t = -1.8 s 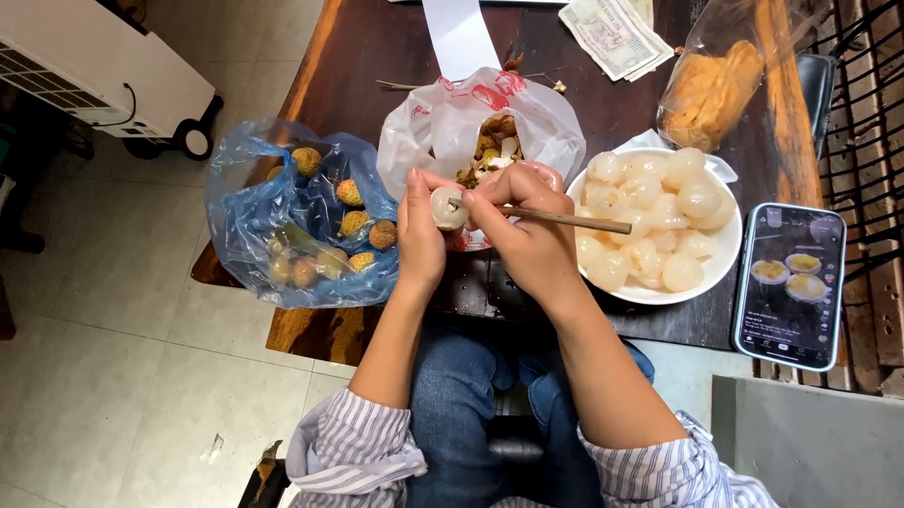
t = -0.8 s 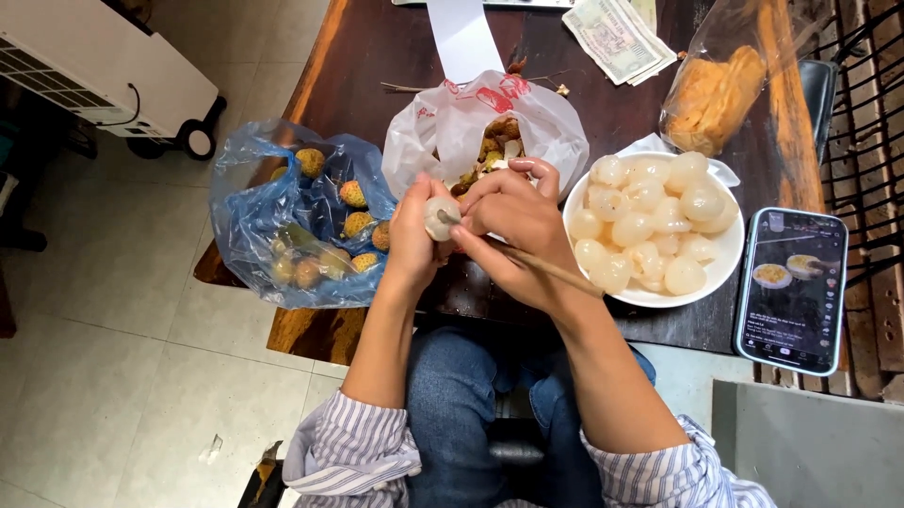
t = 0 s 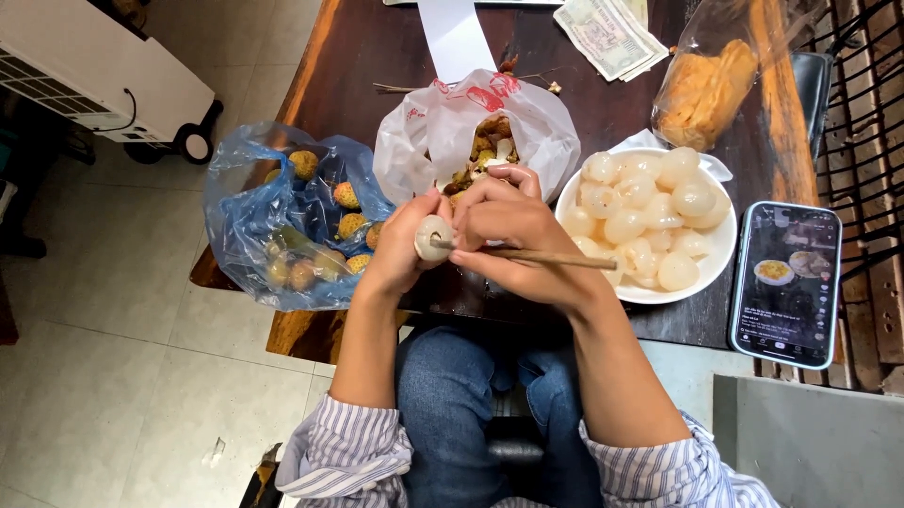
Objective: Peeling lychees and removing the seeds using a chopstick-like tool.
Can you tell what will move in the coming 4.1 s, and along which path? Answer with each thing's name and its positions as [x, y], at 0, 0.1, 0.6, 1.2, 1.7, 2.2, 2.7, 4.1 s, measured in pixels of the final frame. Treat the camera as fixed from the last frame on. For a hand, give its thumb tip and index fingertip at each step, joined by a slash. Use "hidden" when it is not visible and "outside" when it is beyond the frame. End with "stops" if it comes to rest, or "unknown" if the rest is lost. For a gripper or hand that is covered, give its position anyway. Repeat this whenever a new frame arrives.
wooden chopstick-like tool with metal tip: [528, 255] [539, 247] [533, 247] [530, 245] [525, 251] [542, 208] [524, 236] [524, 214]
peeled white lychee: [434, 238] [437, 244] [438, 232] [438, 224] [437, 217] [434, 215] [438, 208] [431, 200]
left hand: [434, 188]/[450, 228] [444, 196]/[459, 237] [429, 182]/[459, 219] [422, 177]/[445, 213] [421, 179]/[444, 213] [409, 183]/[436, 190] [406, 179]/[437, 187] [408, 177]/[428, 191]
right hand: [442, 255]/[477, 263] [452, 254]/[485, 264] [452, 246]/[480, 256] [452, 242]/[466, 244] [452, 237]/[470, 242] [463, 226]/[470, 222] [459, 216]/[459, 233] [459, 208]/[464, 214]

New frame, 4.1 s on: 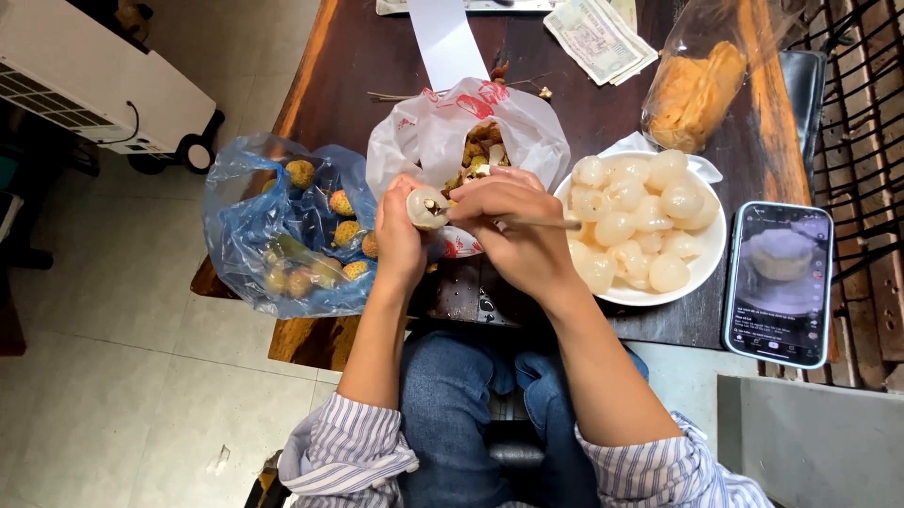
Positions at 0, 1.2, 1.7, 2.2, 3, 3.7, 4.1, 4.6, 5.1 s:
wooden chopstick-like tool with metal tip: [514, 219] [535, 220] [530, 193] [514, 212] [506, 226] [498, 232] [509, 191] [505, 222] [514, 226]
peeled white lychee: [427, 207] [425, 202] [421, 200] [422, 207] [424, 200] [427, 197] [424, 186] [433, 172] [448, 184]
left hand: [403, 185]/[423, 198] [413, 181]/[423, 207] [404, 179]/[423, 185] [390, 181]/[416, 186] [384, 177]/[412, 181] [405, 178]/[425, 189] [395, 171]/[417, 176] [414, 186]/[419, 149] [426, 195]/[433, 157]
right hand: [451, 214]/[455, 220] [462, 194]/[470, 201] [465, 198]/[476, 194] [447, 215]/[456, 210] [437, 212]/[443, 213] [435, 210]/[440, 218] [453, 187]/[462, 181] [468, 177]/[466, 165] [474, 178]/[474, 173]

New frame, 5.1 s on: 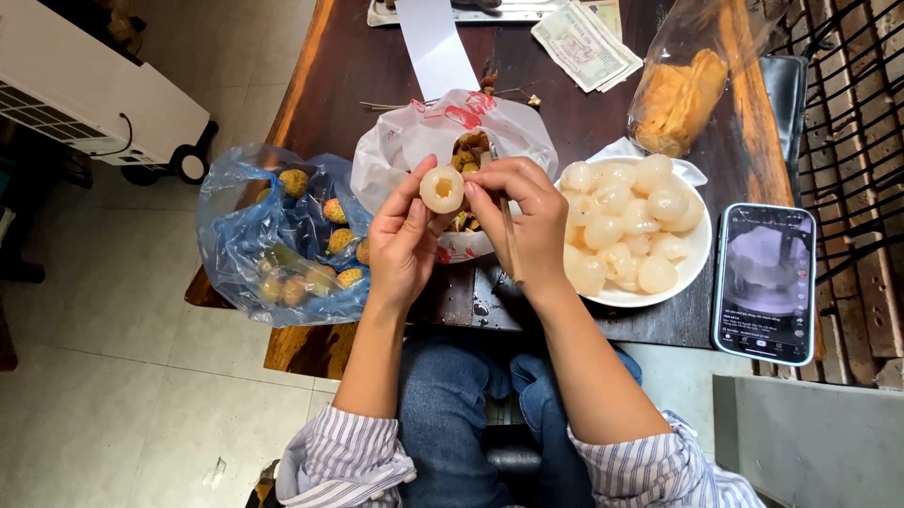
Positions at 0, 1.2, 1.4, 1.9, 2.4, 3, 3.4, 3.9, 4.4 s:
wooden chopstick-like tool with metal tip: [507, 230] [517, 218] [515, 221] [519, 220] [518, 217] [520, 216] [512, 221] [515, 218] [513, 232]
left hand: [420, 200]/[426, 163] [458, 216]/[423, 162] [459, 215]/[428, 164] [450, 219]/[427, 171] [460, 218]/[428, 167] [459, 220]/[429, 170] [451, 224]/[432, 176] [434, 217]/[425, 171] [437, 218]/[431, 172]
right hand: [467, 183]/[467, 178] [461, 188]/[462, 184] [468, 187]/[469, 186] [468, 190]/[467, 189] [463, 192]/[462, 189] [460, 196]/[460, 194] [469, 196]/[472, 196] [466, 191]/[466, 182] [462, 193]/[460, 189]

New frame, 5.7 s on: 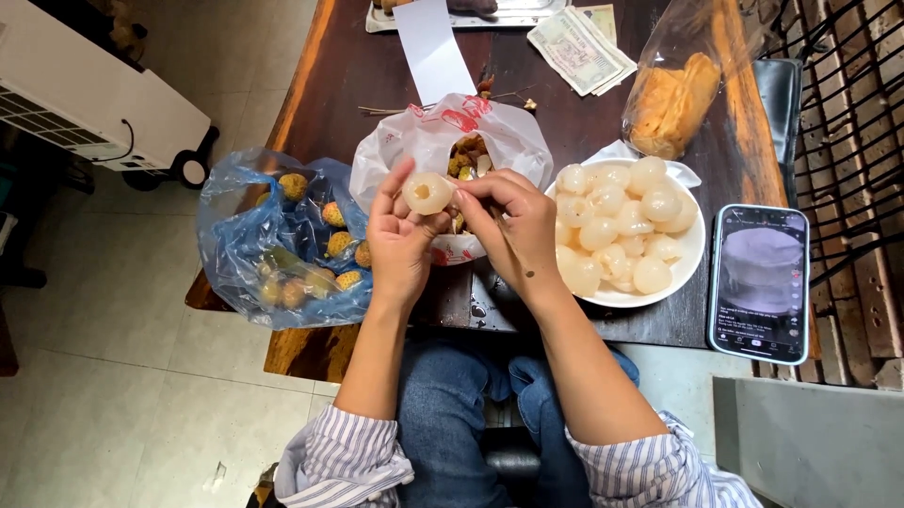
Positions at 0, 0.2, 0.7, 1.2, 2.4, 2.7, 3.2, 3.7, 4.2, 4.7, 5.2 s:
wooden chopstick-like tool with metal tip: [506, 230] [506, 230] [516, 217] [513, 221] [510, 230] [511, 223] [528, 212] [533, 199] [536, 200] [478, 202] [431, 203]
peeled white lychee: [427, 193] [425, 193] [425, 204] [430, 188] [435, 197] [435, 203] [443, 203] [441, 203] [422, 199] [378, 188] [451, 196]
left hand: [450, 214]/[409, 164] [441, 211]/[426, 186] [417, 221]/[440, 210] [419, 203]/[425, 177] [450, 210]/[433, 171] [449, 206]/[439, 180] [462, 207]/[450, 183] [459, 213]/[451, 198] [423, 203]/[409, 186] [364, 196]/[361, 171] [623, 269]/[644, 255]
right hand: [457, 191]/[455, 186] [460, 195]/[459, 192] [481, 181]/[477, 182] [459, 187]/[463, 164] [469, 184]/[471, 184] [478, 181]/[478, 183] [498, 170]/[498, 175] [506, 169]/[508, 168] [501, 169]/[505, 166] [448, 194]/[453, 175] [393, 227]/[392, 200]

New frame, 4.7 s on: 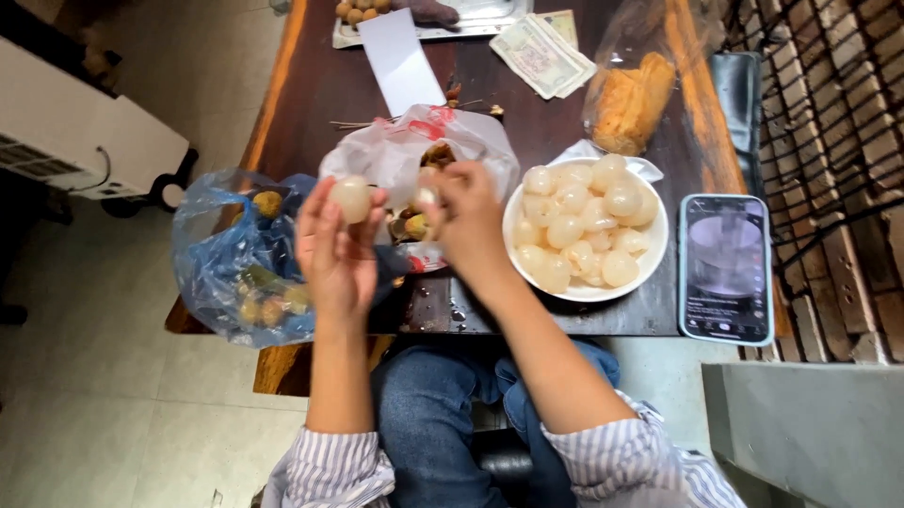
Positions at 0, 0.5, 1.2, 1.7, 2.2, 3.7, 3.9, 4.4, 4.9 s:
wooden chopstick-like tool with metal tip: [450, 207] [405, 211] [449, 201] [459, 209] [468, 209] hidden [598, 192] [565, 244] [529, 225]
peeled white lychee: [350, 199] [423, 203] [549, 209] [549, 209] [549, 209] hidden hidden hidden hidden
orange-brown unpeeled lychee: [273, 309] [273, 309] [273, 309] hidden hidden [339, 287] [428, 276] [540, 303] [517, 249]
yellow-green unpeeled lychee: [250, 310] [250, 310] [250, 310] hidden hidden [333, 307] [394, 301] [510, 324] [503, 287]
left hand: [335, 207]/[331, 182] [591, 265]/[610, 250] [524, 240]/[533, 228] [288, 296]/[280, 262] [303, 324]/[255, 303] [373, 287]/[322, 237] [487, 285]/[404, 254] [582, 309]/[535, 266] [529, 259]/[531, 233]
right hand: [421, 201]/[425, 182] [368, 236]/[365, 210] [464, 202]/[444, 174] [445, 192]/[434, 157] [453, 191]/[441, 161] [569, 193]/[520, 176] [557, 192]/[514, 188] [555, 262]/[577, 280] [521, 245]/[548, 246]

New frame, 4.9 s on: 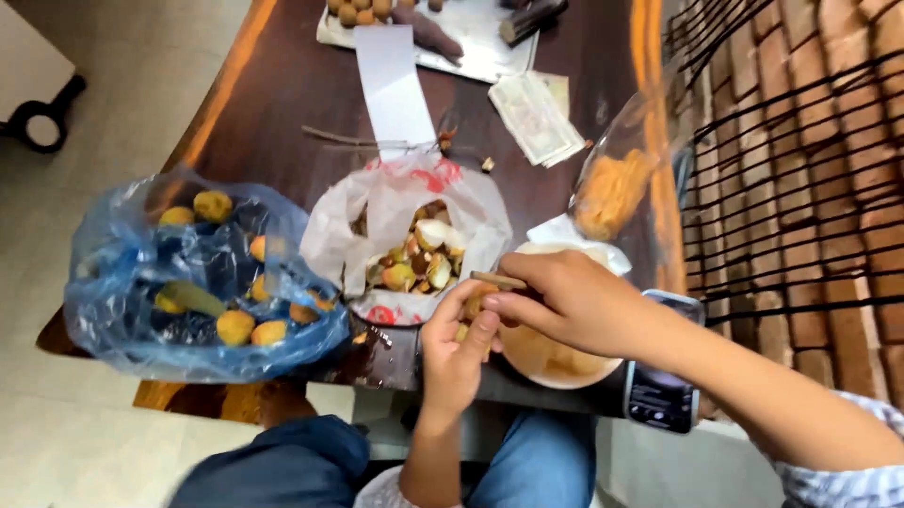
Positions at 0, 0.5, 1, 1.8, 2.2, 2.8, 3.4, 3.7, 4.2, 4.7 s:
wooden chopstick-like tool with metal tip: [500, 281] [471, 227] [522, 169] [455, 262] [445, 256] [440, 248] [458, 206] [454, 218] [464, 221] [466, 228]
orange-brown unpeeled lychee: [480, 299] [443, 260] [428, 273] [420, 269] [425, 275] [414, 265] [399, 263] [409, 257] [425, 254] [434, 258]
yellow-green unpeeled lychee: [463, 333] [459, 302] [444, 304] [431, 311] [435, 313] [406, 301] [419, 295] [401, 294] [409, 289] [417, 291]
left hand: [493, 311]/[492, 285] [448, 263]/[457, 246] [422, 276]/[434, 248] [414, 282]/[417, 247] [422, 282]/[428, 251] [425, 273]/[405, 257] [404, 274]/[381, 256] [415, 272]/[388, 251] [434, 267]/[414, 247] [436, 273]/[419, 248]
right hand: [492, 298]/[514, 301] [443, 251]/[453, 268] [489, 197]/[503, 211] [433, 271]/[426, 262] [437, 274]/[438, 270] [433, 253]/[431, 246] [452, 234]/[449, 222] [425, 244]/[422, 233] [437, 247]/[439, 240] [447, 241]/[454, 247]

